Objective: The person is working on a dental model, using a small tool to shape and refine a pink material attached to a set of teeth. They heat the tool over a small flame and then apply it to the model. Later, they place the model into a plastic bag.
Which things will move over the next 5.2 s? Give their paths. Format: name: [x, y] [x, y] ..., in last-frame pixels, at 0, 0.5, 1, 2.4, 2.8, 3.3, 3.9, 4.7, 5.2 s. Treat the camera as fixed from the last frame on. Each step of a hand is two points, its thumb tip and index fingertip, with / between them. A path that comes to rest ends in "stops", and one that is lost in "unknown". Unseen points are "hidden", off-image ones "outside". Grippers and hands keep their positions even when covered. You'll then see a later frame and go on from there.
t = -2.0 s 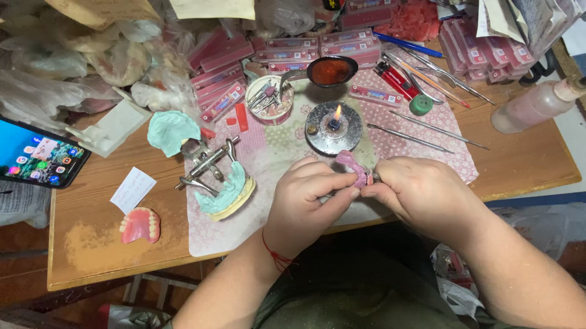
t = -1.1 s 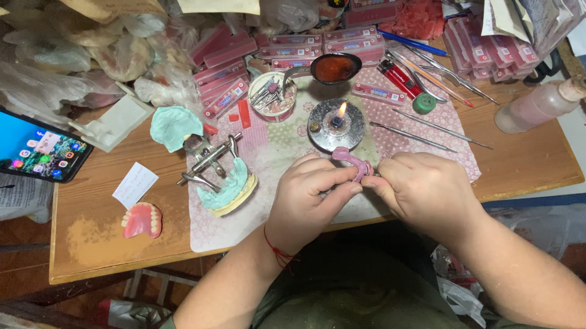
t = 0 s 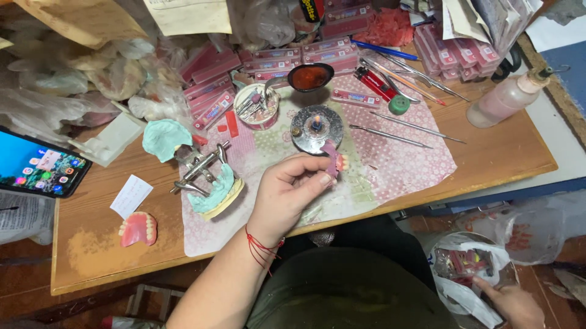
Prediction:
pink wax partial denture: [333, 160] [331, 163] [327, 162] [321, 162] [324, 162] [330, 169] [331, 177] [347, 178] [333, 194]
flat metal scalpel: hidden [458, 246] [356, 165] hidden hidden hidden [476, 246] hidden hidden
left hand: [330, 179]/[332, 165] [333, 184]/[330, 176] [332, 179]/[325, 180] [324, 175]/[321, 176] [322, 172]/[322, 173] [315, 171]/[322, 175] [320, 172]/[322, 182] [345, 193]/[337, 163] [340, 192]/[340, 183]
right hand: [474, 276]/[489, 307] [463, 255]/[458, 244] [350, 193]/[382, 173] [334, 173]/[370, 173] [362, 196]/[405, 197] [481, 270]/[498, 295] [473, 256]/[478, 257] [357, 186]/[354, 166] [346, 193]/[343, 160]

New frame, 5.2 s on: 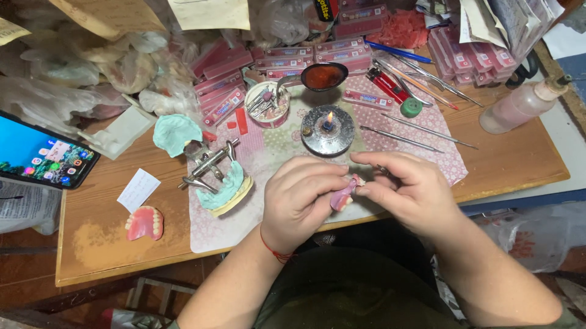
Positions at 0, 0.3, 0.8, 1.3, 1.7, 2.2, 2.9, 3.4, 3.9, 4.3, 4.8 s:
pink wax partial denture: [345, 193] [344, 195] [347, 198] [347, 199] [347, 198] [346, 196] [350, 193] [327, 183] [327, 184] [332, 183] [331, 178]
flat metal scalpel: hidden [371, 178] [363, 177] [363, 179] [363, 181] [359, 177] [361, 180] hidden hidden hidden hidden
left hand: [352, 191]/[352, 182] [350, 195]/[351, 186] [344, 193]/[351, 187] [344, 192]/[351, 186] [341, 191]/[349, 187] [339, 185]/[348, 182] [342, 186]/[348, 183] [332, 181]/[330, 175] [328, 179]/[326, 171] [332, 179]/[332, 169] [329, 174]/[332, 169]
right hand: [356, 192]/[355, 159] [363, 198]/[385, 184] [357, 194]/[392, 181] [360, 194]/[392, 184] [357, 192]/[390, 185] [352, 187]/[391, 182] [356, 194]/[385, 194] [427, 197]/[440, 208] [493, 272]/[500, 289] [491, 295]/[492, 280] [453, 221]/[439, 196]

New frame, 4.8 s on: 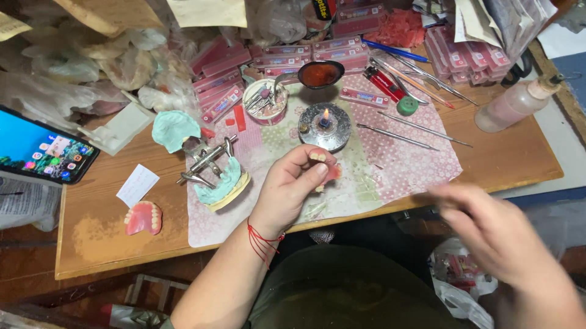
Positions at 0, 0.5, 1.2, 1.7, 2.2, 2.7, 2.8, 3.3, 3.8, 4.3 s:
flat metal scalpel: hidden [354, 178] [354, 177] [369, 169] hidden hidden hidden [373, 184] [344, 172] [340, 171]
left hand: [326, 168]/[329, 163] [333, 171]/[341, 169] [337, 173]/[346, 170] [336, 174]/[342, 165] [327, 172]/[336, 168] [328, 172]/[334, 167] stops
right hand: [448, 215]/[435, 191] [359, 175]/[364, 175] [354, 176]/[360, 180] [372, 168]/[381, 161] [481, 205]/[477, 197] [502, 268]/[505, 266] [501, 268]/[518, 279] [383, 194]/[378, 186] [353, 171]/[350, 169] [349, 170]/[346, 168]

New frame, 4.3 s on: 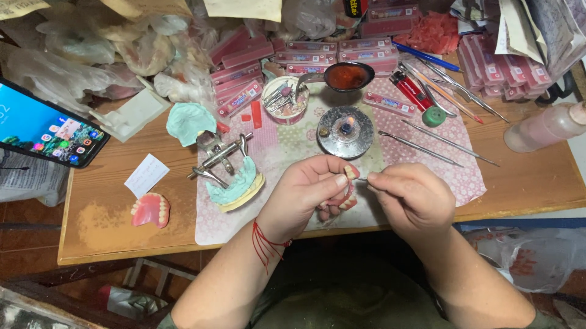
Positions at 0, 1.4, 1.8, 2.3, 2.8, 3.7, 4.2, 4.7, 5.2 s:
pink wax partial denture: [347, 189] [347, 186] [348, 187] [351, 193] [361, 213] [351, 196] [350, 207] [347, 206] [347, 202]
flat metal scalpel: [363, 180] hidden hidden hidden hidden hidden hidden [359, 203] [360, 206]
left hand: [346, 179]/[353, 174] [343, 179]/[351, 175] [335, 188]/[346, 196] [333, 197]/[337, 177] [348, 200]/[360, 186] [359, 209]/[363, 164] [362, 220]/[362, 171] [361, 218]/[361, 173] [359, 212]/[362, 172]
right hand: [372, 180]/[369, 178] [520, 253]/[487, 259] [527, 292]/[525, 311] [508, 290]/[496, 281] [367, 239]/[367, 202] [391, 202]/[365, 198] [350, 241]/[371, 200] [346, 231]/[380, 213] [348, 220]/[379, 218]

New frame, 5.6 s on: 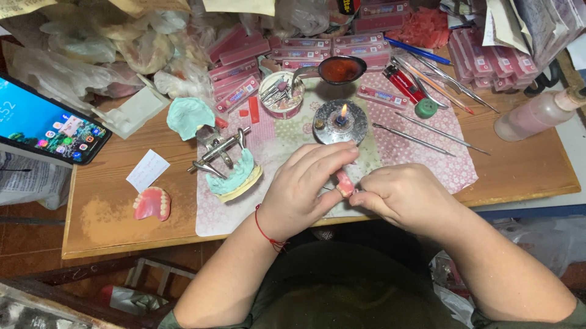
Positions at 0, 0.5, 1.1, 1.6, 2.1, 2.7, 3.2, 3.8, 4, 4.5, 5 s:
pink wax partial denture: [344, 183] [336, 178] [341, 191] [340, 192] [332, 183] [326, 171] [327, 157] [328, 160] [332, 161] stops
flat metal scalpel: [425, 236] [479, 273] [519, 301] hidden hidden hidden [470, 151] stops
double-ended metal wax spatula: [414, 140] [414, 140] [414, 140] [414, 140] [414, 140] [417, 145] [414, 122] [407, 123] stops
left hand: [356, 189]/[356, 152] [353, 200]/[344, 154] [365, 211]/[326, 179] [321, 196]/[332, 181] [319, 191]/[322, 186] [313, 183]/[322, 187] [322, 175]/[332, 161] [329, 171]/[325, 173] [331, 173]/[328, 170] [333, 168]/[334, 166] [328, 167]/[331, 166]
right hand: [351, 198]/[379, 204] [497, 247]/[499, 239] [519, 318]/[508, 300] [497, 231]/[491, 223] [451, 143]/[436, 131] [429, 170]/[424, 161] [406, 122]/[395, 101] [413, 112]/[387, 115] stops

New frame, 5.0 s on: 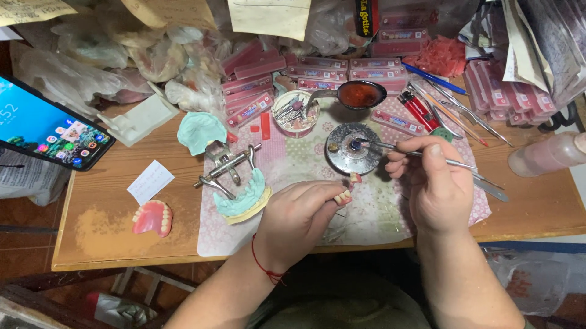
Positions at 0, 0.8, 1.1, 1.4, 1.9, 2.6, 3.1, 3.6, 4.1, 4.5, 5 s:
double-ended metal wax spatula: [422, 155] [421, 156] [421, 156] [422, 156] [422, 157] [422, 195] [419, 197] [425, 200] [422, 203] [426, 203] [429, 203]
right hand: [433, 146]/[402, 145] [431, 148]/[403, 148] [431, 148]/[402, 148] [429, 148]/[402, 150] [428, 150]/[401, 151] [433, 193]/[409, 190] [426, 197]/[407, 195] [433, 199]/[415, 198] [427, 202]/[409, 199] [432, 201]/[413, 200] [438, 203]/[418, 201]

